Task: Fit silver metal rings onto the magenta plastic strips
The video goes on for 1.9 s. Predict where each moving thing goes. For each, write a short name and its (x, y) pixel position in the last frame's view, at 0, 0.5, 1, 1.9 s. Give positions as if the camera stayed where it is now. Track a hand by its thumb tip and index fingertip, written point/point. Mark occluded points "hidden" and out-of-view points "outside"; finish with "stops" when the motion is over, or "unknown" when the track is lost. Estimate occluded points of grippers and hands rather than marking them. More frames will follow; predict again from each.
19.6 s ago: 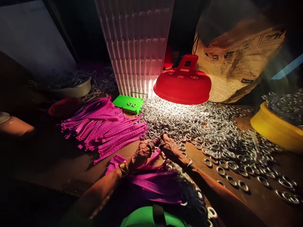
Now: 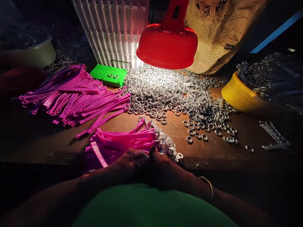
magenta plastic strip: (143, 153) (145, 143) (143, 135) (128, 134)
left hand: (153, 159)/(152, 169) (152, 144)/(147, 157) (149, 140)/(142, 149) (105, 106)/(109, 101)
right hand: (150, 172)/(147, 164) (149, 160)/(144, 149) (149, 154)/(148, 149) (119, 141)/(110, 133)

